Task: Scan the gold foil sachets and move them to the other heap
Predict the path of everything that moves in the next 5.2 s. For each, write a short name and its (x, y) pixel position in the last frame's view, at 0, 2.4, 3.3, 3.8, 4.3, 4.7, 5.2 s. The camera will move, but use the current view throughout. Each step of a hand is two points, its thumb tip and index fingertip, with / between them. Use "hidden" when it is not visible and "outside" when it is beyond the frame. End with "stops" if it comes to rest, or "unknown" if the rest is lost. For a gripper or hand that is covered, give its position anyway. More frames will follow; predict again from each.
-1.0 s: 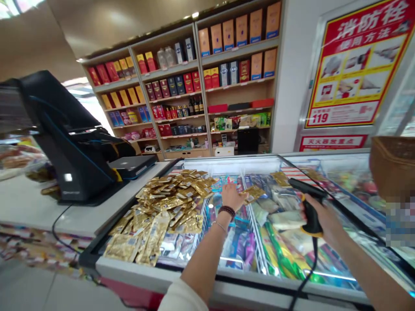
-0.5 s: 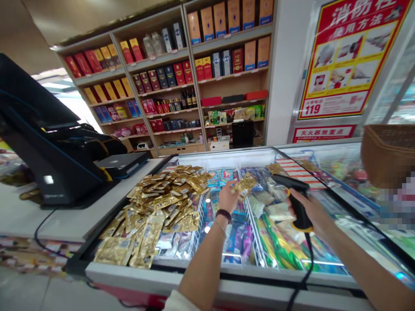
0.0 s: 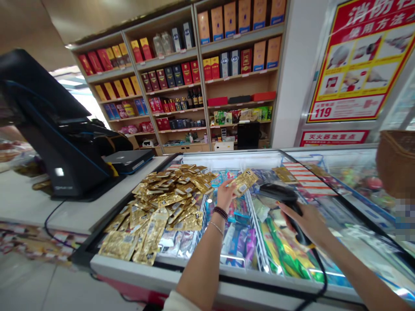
black and yellow barcode scanner: (287, 206) hidden (355, 207) (348, 206) (320, 207) (275, 199) (280, 202)
gold foil sachet: (285, 175) (285, 175) (287, 174) (275, 180) (256, 184) (236, 179) (238, 178)

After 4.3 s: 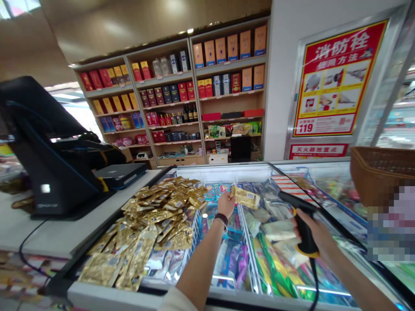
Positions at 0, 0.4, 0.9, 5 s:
black and yellow barcode scanner: (303, 221) (262, 214) (266, 217) (330, 240)
gold foil sachet: (246, 198) (225, 193) (227, 193) (247, 200)
left hand: (236, 197)/(235, 198) (226, 194)/(221, 192) (226, 195)/(222, 198) (247, 206)/(240, 196)
right hand: (290, 209)/(295, 217) (249, 208)/(256, 218) (255, 211)/(260, 223) (310, 226)/(316, 230)

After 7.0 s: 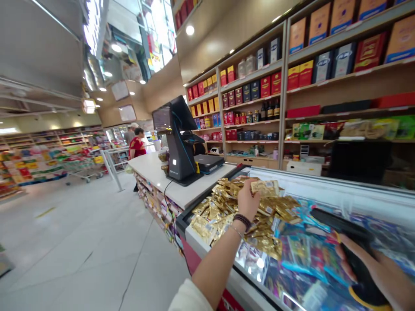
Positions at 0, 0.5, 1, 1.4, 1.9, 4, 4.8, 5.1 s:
black and yellow barcode scanner: hidden (357, 249) (329, 243) (341, 267) (333, 271) (231, 186) (274, 212) (288, 223)
gold foil sachet: hidden hidden hidden hidden hidden (265, 208) (322, 215) (323, 214)
left hand: (259, 195)/(258, 183) (236, 182)/(235, 175) (360, 256)/(340, 247) (380, 310)/(348, 288) (354, 297)/(342, 299) (238, 187)/(233, 194) (281, 210)/(276, 223) (302, 219)/(289, 228)

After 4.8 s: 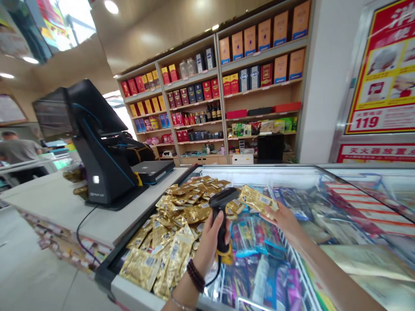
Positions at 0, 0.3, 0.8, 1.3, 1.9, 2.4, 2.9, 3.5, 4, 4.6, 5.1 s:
black and yellow barcode scanner: (220, 214) (233, 222) (232, 225) (230, 227) (231, 229) (231, 227) (232, 221) (272, 211) (284, 221) (262, 212) (203, 206)
gold foil sachet: (258, 200) (258, 199) (256, 203) (258, 201) (259, 202) (262, 201) (365, 207) (364, 208) (360, 208) (355, 209) (355, 209)
left hand: (225, 211)/(224, 225) (243, 214)/(236, 226) (245, 223)/(235, 230) (242, 229)/(230, 235) (243, 229)/(232, 237) (243, 227)/(232, 235) (245, 220)/(234, 227) (293, 209)/(274, 219) (306, 218)/(286, 227) (276, 206)/(267, 216) (213, 201)/(208, 212)
right hand: (260, 206)/(264, 202) (260, 207)/(262, 202) (259, 209)/(260, 206) (262, 206)/(261, 203) (263, 206)/(264, 201) (265, 206)/(267, 202) (368, 206)/(372, 204) (367, 208)/(375, 209) unknown

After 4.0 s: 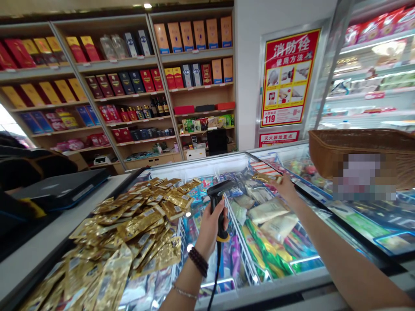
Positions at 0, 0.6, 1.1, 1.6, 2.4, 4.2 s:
black and yellow barcode scanner: (218, 204) (201, 202) (141, 216) (151, 219) (186, 217) (231, 204)
gold foil sachet: hidden hidden (183, 201) (189, 196) (210, 196) (282, 178)
left hand: (229, 197)/(221, 208) (209, 194)/(207, 204) (151, 208)/(151, 220) (161, 212)/(156, 224) (197, 214)/(192, 221) (246, 200)/(234, 211)

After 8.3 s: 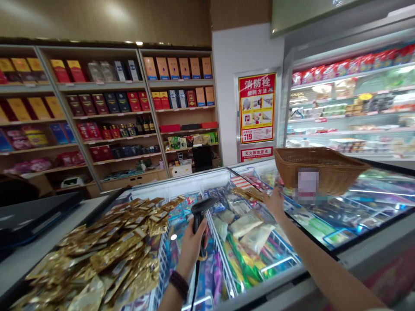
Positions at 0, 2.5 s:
black and yellow barcode scanner: (199, 220) (186, 228)
left hand: (210, 215)/(203, 226) (196, 223)/(191, 231)

